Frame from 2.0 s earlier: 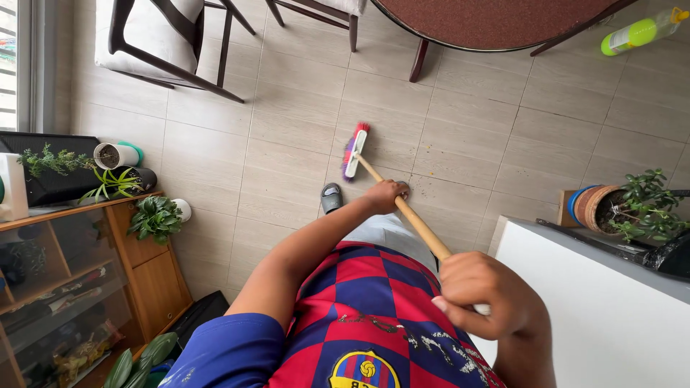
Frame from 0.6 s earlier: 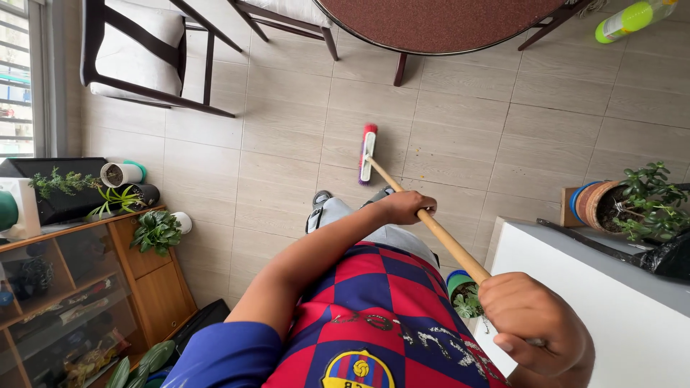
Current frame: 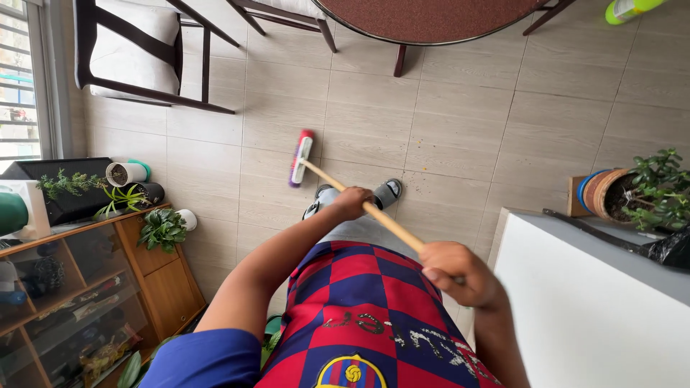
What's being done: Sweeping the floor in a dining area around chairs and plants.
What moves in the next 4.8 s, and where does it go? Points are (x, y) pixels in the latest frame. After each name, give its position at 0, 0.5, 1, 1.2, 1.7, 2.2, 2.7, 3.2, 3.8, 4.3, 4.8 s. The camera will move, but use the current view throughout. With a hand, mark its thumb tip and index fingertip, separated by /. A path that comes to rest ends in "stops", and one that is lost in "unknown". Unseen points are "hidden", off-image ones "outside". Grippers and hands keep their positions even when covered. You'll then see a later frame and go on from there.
broom with wooden handle and red-purple bristles: (334, 183) (370, 172) (249, 116) (251, 112) (301, 123) (221, 109) (312, 120) (325, 125) (382, 149) (363, 133) (326, 99)
left hand: (368, 207)/(371, 204) (403, 210)/(407, 207) (302, 157)/(308, 143) (302, 162)/(310, 149) (344, 179)/(349, 172) (284, 156)/(285, 152) (358, 165)/(358, 160) (361, 169)/(362, 167) (400, 190)/(400, 188) (382, 182)/(383, 177) (344, 149)/(349, 147)
right hand: (429, 275)/(453, 280) (418, 324)/(435, 329) (282, 215)/(301, 227) (254, 209)/(270, 223) (231, 237)/(251, 257) (234, 198)/(262, 209) (327, 235)/(347, 253) (378, 260)/(393, 263) (441, 284)/(461, 303) (435, 296)/(442, 305) (365, 197)/(370, 213)

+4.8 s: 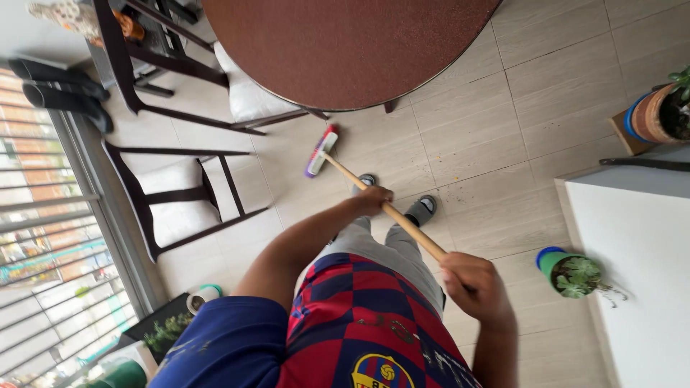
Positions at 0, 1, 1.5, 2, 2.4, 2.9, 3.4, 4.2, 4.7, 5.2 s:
broom with wooden handle and red-purple bristles: (356, 181) (334, 147) (365, 175) (334, 165) (364, 165) (343, 182) (319, 172) (339, 176) (356, 172) (412, 178)
left hand: (384, 206)/(389, 202) (367, 185)/(374, 182) (388, 227)/(393, 223) (363, 205)/(372, 201) (383, 206)/(393, 206) (373, 225)/(377, 221) (357, 207)/(359, 203) (371, 208)/(375, 204) (382, 206)/(386, 200) (426, 212)/(430, 210)
right hand: (446, 272)/(457, 284) (348, 274)/(370, 286) (403, 302)/(390, 326) (364, 294)/(374, 317) (409, 289)/(392, 305) (373, 319)/(375, 348) (367, 286)/(370, 308) (396, 311)/(409, 323) (420, 273)/(430, 293) (528, 322)/(547, 335)

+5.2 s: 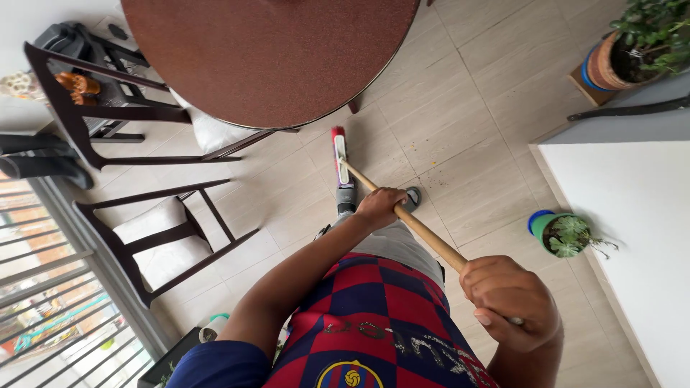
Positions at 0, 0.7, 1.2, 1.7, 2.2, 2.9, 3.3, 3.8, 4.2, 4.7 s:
broom with wooden handle and red-purple bristles: (368, 183) (403, 167) (396, 167) (377, 189) (401, 153) (384, 175) (399, 186) (410, 287) (420, 295) (416, 331)
left hand: (398, 209)/(401, 206) (431, 191)/(434, 188) (424, 190)/(429, 187) (405, 207)/(407, 205) (424, 191)/(426, 187) (381, 243)/(377, 231) (381, 237)/(371, 225) (385, 320)/(380, 308) (392, 309)/(384, 296) (377, 350)/(373, 338)
right hand: (470, 307)/(491, 316) (538, 260)/(547, 273) (560, 254)/(577, 264) (489, 251)/(517, 258) (439, 295)/(483, 301) (420, 239)/(375, 259) (361, 301)/(339, 322) outside outside outside

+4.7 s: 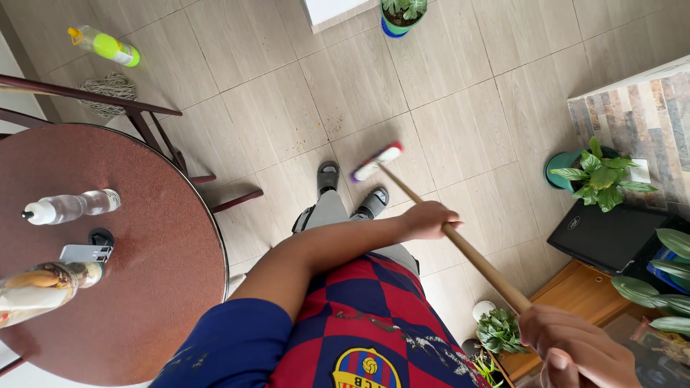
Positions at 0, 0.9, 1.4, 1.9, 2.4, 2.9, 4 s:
broom with wooden handle and red-purple bristles: (411, 194) (331, 144) (337, 137) (314, 126) (374, 98) (398, 81) (433, 55)
left hand: (458, 228)/(447, 230) (390, 180)/(378, 184) (388, 176)/(375, 176) (374, 165)/(367, 164) (417, 143)/(402, 144) (436, 123)/(427, 128) (470, 89)/(461, 96)
right hand: (555, 336)/(550, 361) (396, 250)/(404, 278) (303, 224)/(331, 242) (382, 218)/(385, 247) (372, 155)/(401, 178) (565, 113)/(562, 149) (684, 58)/(670, 77)

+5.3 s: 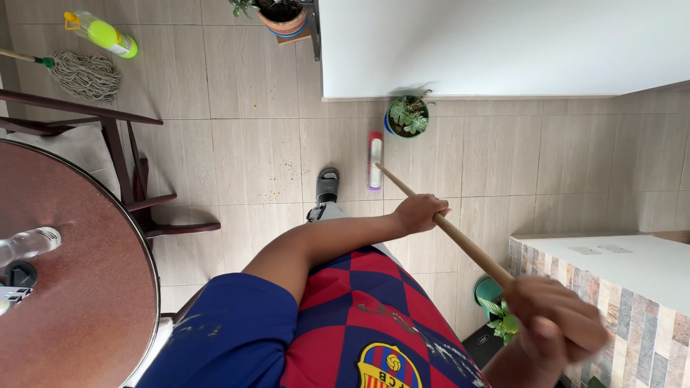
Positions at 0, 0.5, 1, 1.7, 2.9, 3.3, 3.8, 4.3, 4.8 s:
broom with wooden handle and red-purple bristles: (405, 190) (354, 157) (372, 156) (332, 146) (330, 141) (354, 132) (340, 115) (419, 95) (441, 70)
left hand: (446, 211)/(436, 215) (401, 179)/(391, 185) (425, 183)/(412, 189) (386, 165)/(375, 172) (391, 151)/(381, 162) (402, 157)/(387, 164) (388, 128)/(379, 139) (453, 135)/(445, 132) (464, 102)/(453, 110)
right hand: (544, 316)/(538, 332) (487, 247)/(485, 271) (491, 282)/(493, 302) (466, 224)/(466, 252) (421, 221)/(448, 234) (361, 212)/(397, 221) (429, 184)/(469, 183) (604, 56)/(580, 119) (648, 26)/(631, 78)

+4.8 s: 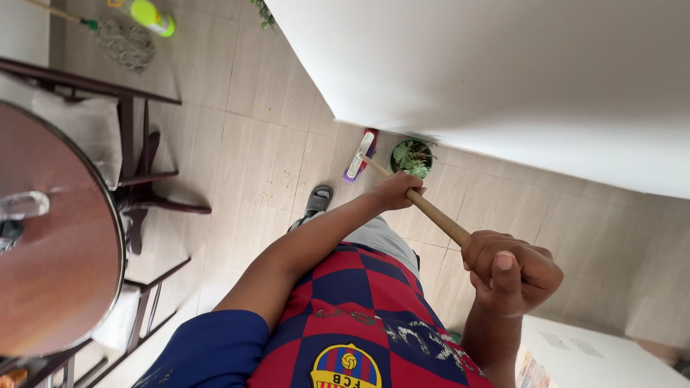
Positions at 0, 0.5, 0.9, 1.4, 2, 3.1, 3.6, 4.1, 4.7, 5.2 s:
broom with wooden handle and red-purple bristles: (384, 172) (353, 169) (357, 184) (314, 165) (258, 160) (248, 274) (279, 231) (267, 270) (306, 297) (265, 265)
left hand: (424, 191)/(412, 194) (395, 185)/(389, 184) (418, 200)/(411, 197) (384, 179)/(377, 178) (345, 167)/(341, 167) (295, 196)/(304, 216) (313, 171)/(305, 174) (313, 200)/(309, 206) (343, 233)/(336, 230) (309, 195)/(307, 199)
right hand: (508, 250)/(497, 282) (489, 226)/(487, 252) (499, 271)/(513, 289) (396, 236)/(426, 253) (290, 236)/(335, 234) (232, 194)/(246, 159) (286, 195)/(290, 189) (311, 301)/(314, 266) (314, 290)/(333, 277) (296, 303)/(304, 285)

